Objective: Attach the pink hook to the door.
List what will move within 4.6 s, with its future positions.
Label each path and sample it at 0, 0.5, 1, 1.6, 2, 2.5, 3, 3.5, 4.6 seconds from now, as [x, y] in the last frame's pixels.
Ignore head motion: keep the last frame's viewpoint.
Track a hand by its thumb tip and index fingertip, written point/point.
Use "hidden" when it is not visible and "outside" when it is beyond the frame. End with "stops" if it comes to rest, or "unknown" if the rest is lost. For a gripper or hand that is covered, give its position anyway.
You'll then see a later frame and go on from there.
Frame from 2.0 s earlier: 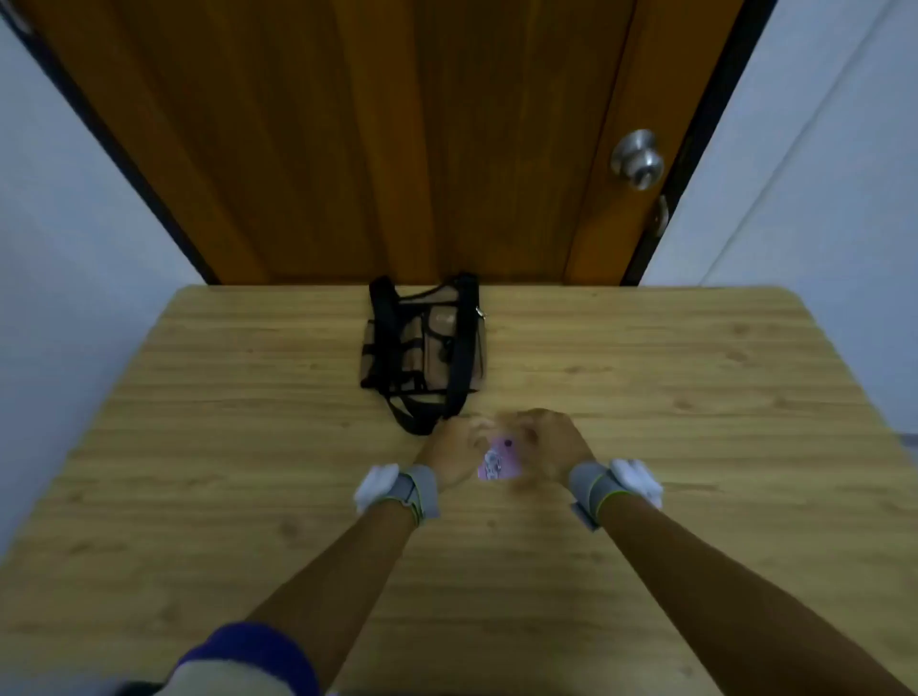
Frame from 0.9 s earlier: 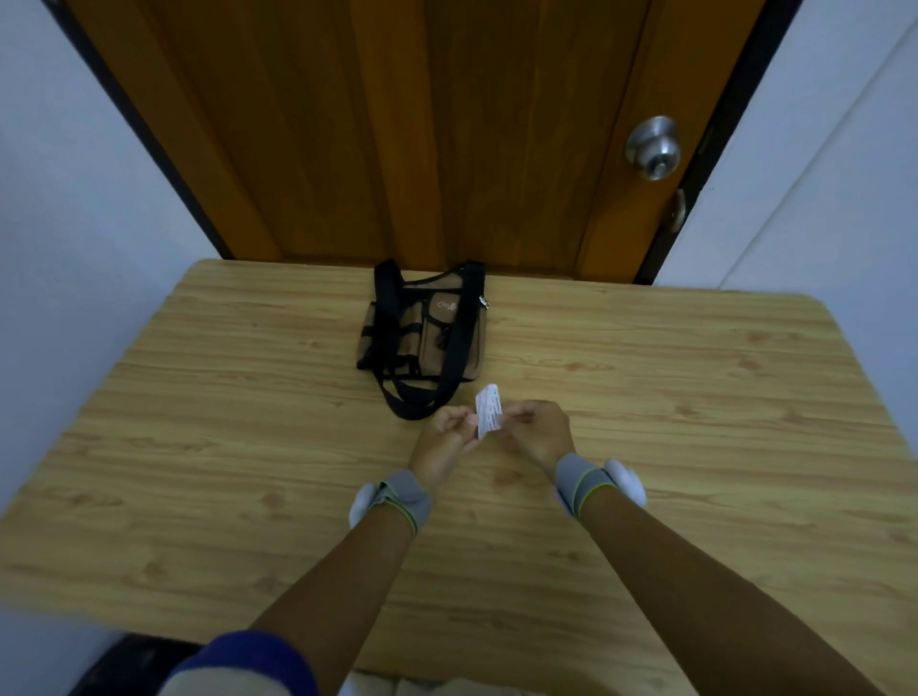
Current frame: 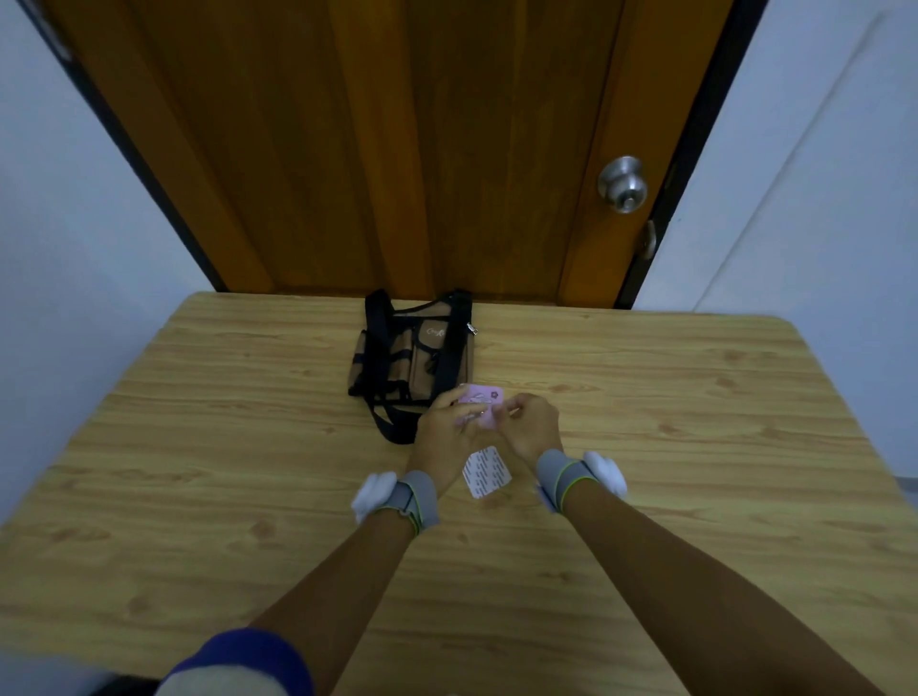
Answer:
pink adhesive hook: [483, 403] [477, 308] outside outside outside outside outside outside outside
left hand: [471, 422]/[478, 407] [448, 309]/[457, 299] outside outside outside outside outside outside outside
right hand: [498, 403]/[499, 417] [496, 301]/[500, 310] outside outside outside outside outside outside outside

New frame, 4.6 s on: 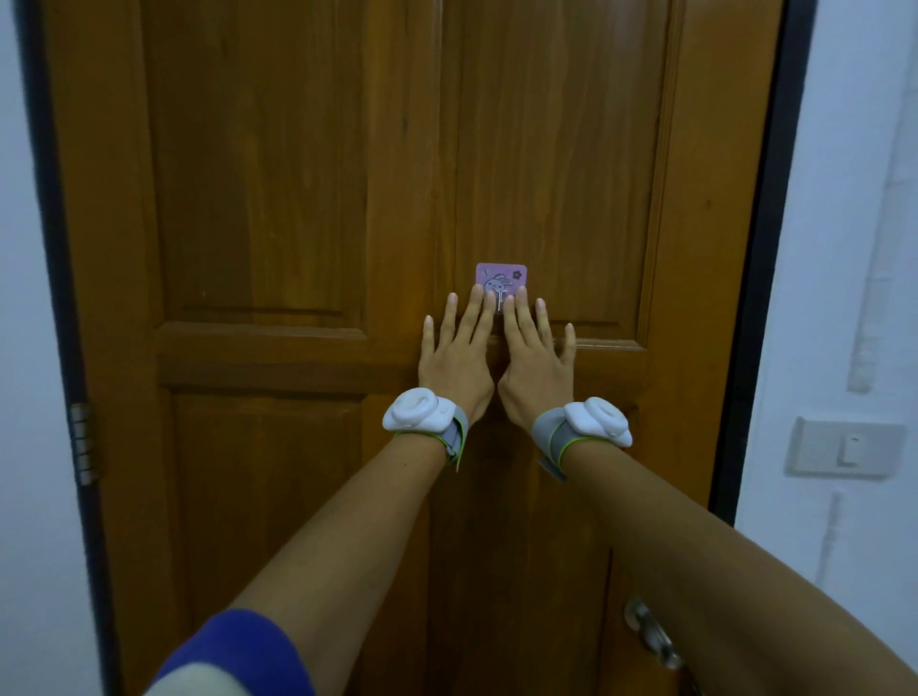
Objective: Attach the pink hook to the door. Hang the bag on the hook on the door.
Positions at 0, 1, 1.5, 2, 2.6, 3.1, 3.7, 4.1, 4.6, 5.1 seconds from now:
brown shoulder bag with black strap: outside outside outside outside outside outside outside outside [520, 597] [460, 637]
left hand: [484, 348]/[485, 290] [473, 371]/[485, 306] [448, 501]/[471, 494] outside outside outside [471, 470]/[450, 441] [471, 336]/[472, 342] [464, 277]/[465, 276] [486, 332]/[479, 336]
right hand: [508, 353]/[512, 294] [524, 370]/[514, 310] [487, 485]/[469, 463] outside outside outside [481, 472]/[499, 470] [501, 354]/[522, 336] [532, 277]/[534, 270] [514, 331]/[514, 324]

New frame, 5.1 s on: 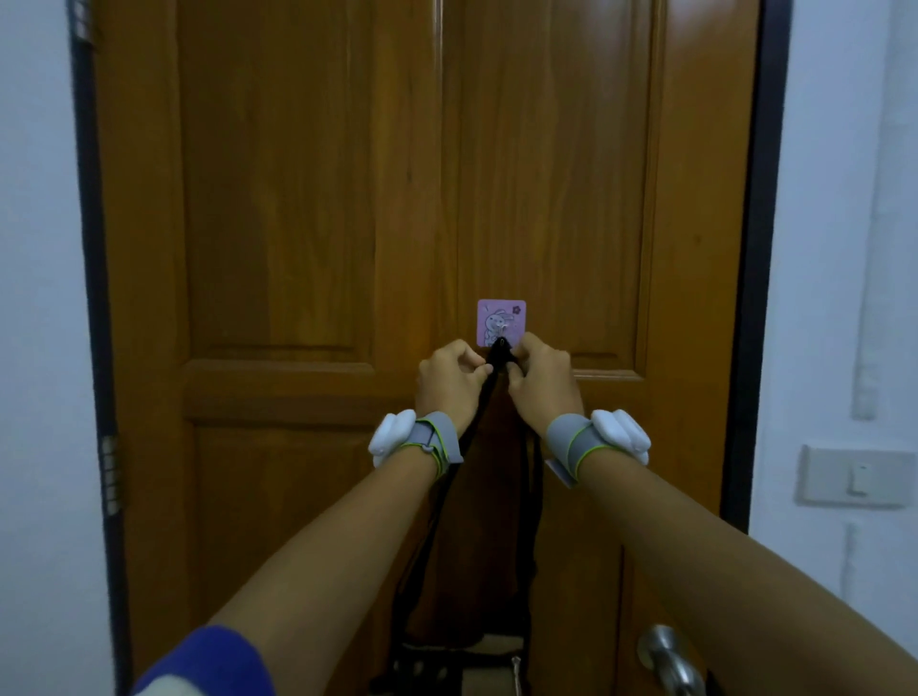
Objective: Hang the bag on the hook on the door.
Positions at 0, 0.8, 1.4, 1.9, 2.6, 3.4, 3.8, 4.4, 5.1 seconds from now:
brown shoulder bag with black strap: [462, 669] outside outside outside outside outside [506, 679] outside outside
left hand: [487, 366]/[481, 371] [490, 478]/[472, 424] [441, 634]/[427, 573] [449, 675]/[433, 603] [452, 600]/[435, 542] [480, 427]/[464, 427] [461, 383]/[450, 382] [389, 485]/[407, 482] [390, 578]/[404, 562]
right hand: [513, 366]/[514, 359] [526, 467]/[533, 414] [545, 619]/[547, 563] [545, 660]/[542, 607] [549, 589]/[550, 551] [522, 420]/[531, 409] [540, 384]/[531, 362] [497, 439]/[496, 460] [459, 564]/[457, 573]

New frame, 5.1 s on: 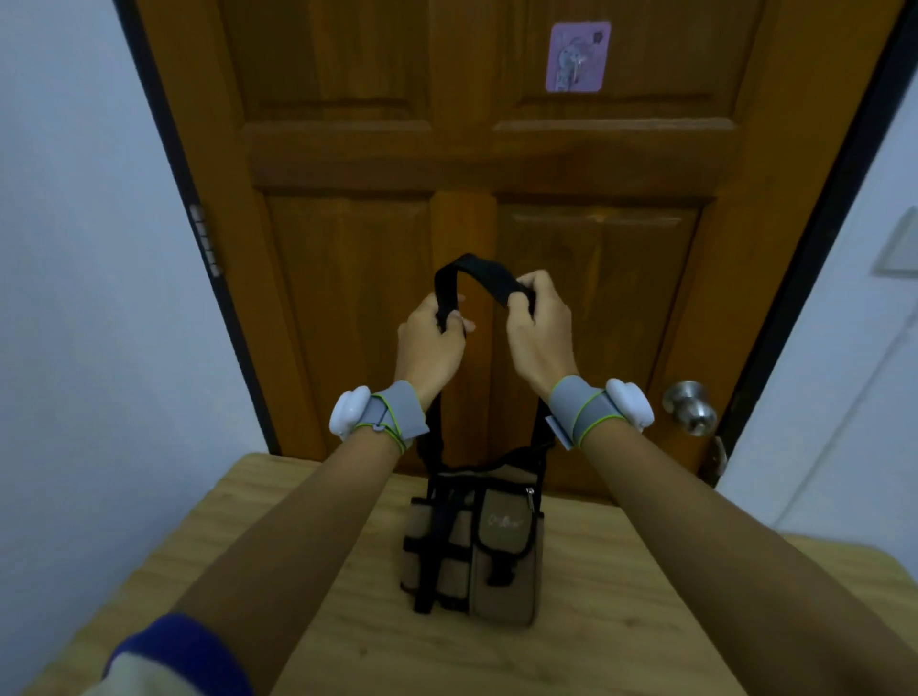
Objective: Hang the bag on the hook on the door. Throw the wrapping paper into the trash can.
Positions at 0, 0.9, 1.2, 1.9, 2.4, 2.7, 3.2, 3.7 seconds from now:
left hand: [454, 308]/[466, 298] [432, 624]/[458, 604] [501, 631]/[509, 626] [477, 686]/[479, 694] outside outside outside outside
right hand: [516, 294]/[514, 301] [514, 622]/[505, 635] [537, 651]/[520, 645] [497, 693]/[503, 689] outside outside outside outside

